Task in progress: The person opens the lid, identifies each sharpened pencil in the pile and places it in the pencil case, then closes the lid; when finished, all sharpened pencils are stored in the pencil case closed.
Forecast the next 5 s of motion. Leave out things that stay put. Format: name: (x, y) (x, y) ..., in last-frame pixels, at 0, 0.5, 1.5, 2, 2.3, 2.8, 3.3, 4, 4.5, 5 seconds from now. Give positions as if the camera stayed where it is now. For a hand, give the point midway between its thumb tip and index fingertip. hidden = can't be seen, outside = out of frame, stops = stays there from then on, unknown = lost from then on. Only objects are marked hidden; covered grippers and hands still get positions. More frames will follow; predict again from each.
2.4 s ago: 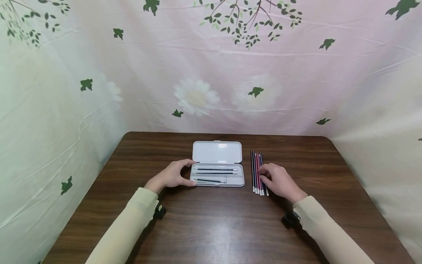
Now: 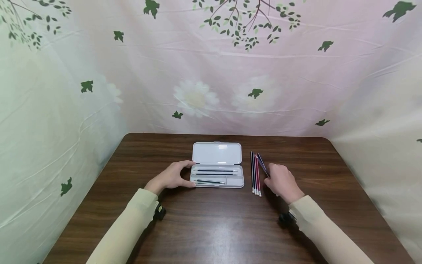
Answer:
blue sharpened pencil: (266, 172) (260, 171) (236, 168) (223, 170) (217, 170) stops
right hand: (273, 179) (267, 177) (245, 170) (233, 172) (227, 171) (222, 172) (231, 172) (250, 171) (258, 173) (261, 174)

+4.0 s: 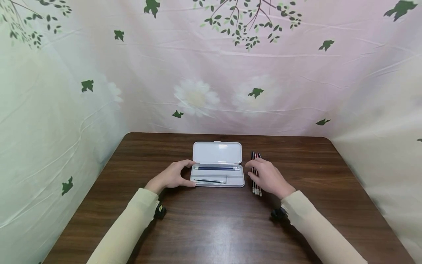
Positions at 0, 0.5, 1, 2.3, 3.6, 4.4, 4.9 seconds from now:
red sharpened pencil: (256, 174) (256, 174) (258, 172) (257, 170) (256, 167) (241, 168) (226, 168)
right hand: (251, 171) (259, 173) (261, 173) (263, 175) (265, 177) (250, 172) (238, 171)

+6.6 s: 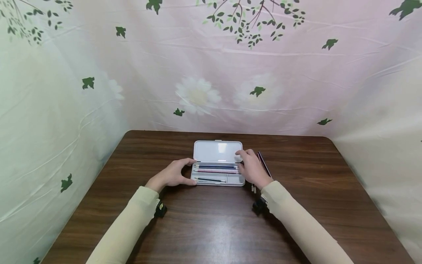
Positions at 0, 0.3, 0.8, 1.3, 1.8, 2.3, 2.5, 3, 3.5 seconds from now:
white hinged pencil case: (218, 164) (218, 164) (218, 163) (218, 163) (219, 164) (219, 168) (219, 171) (218, 173) hidden
right hand: (241, 160) (242, 159) (243, 155) (245, 154) (245, 155) (246, 158) (249, 161) (246, 173) unknown

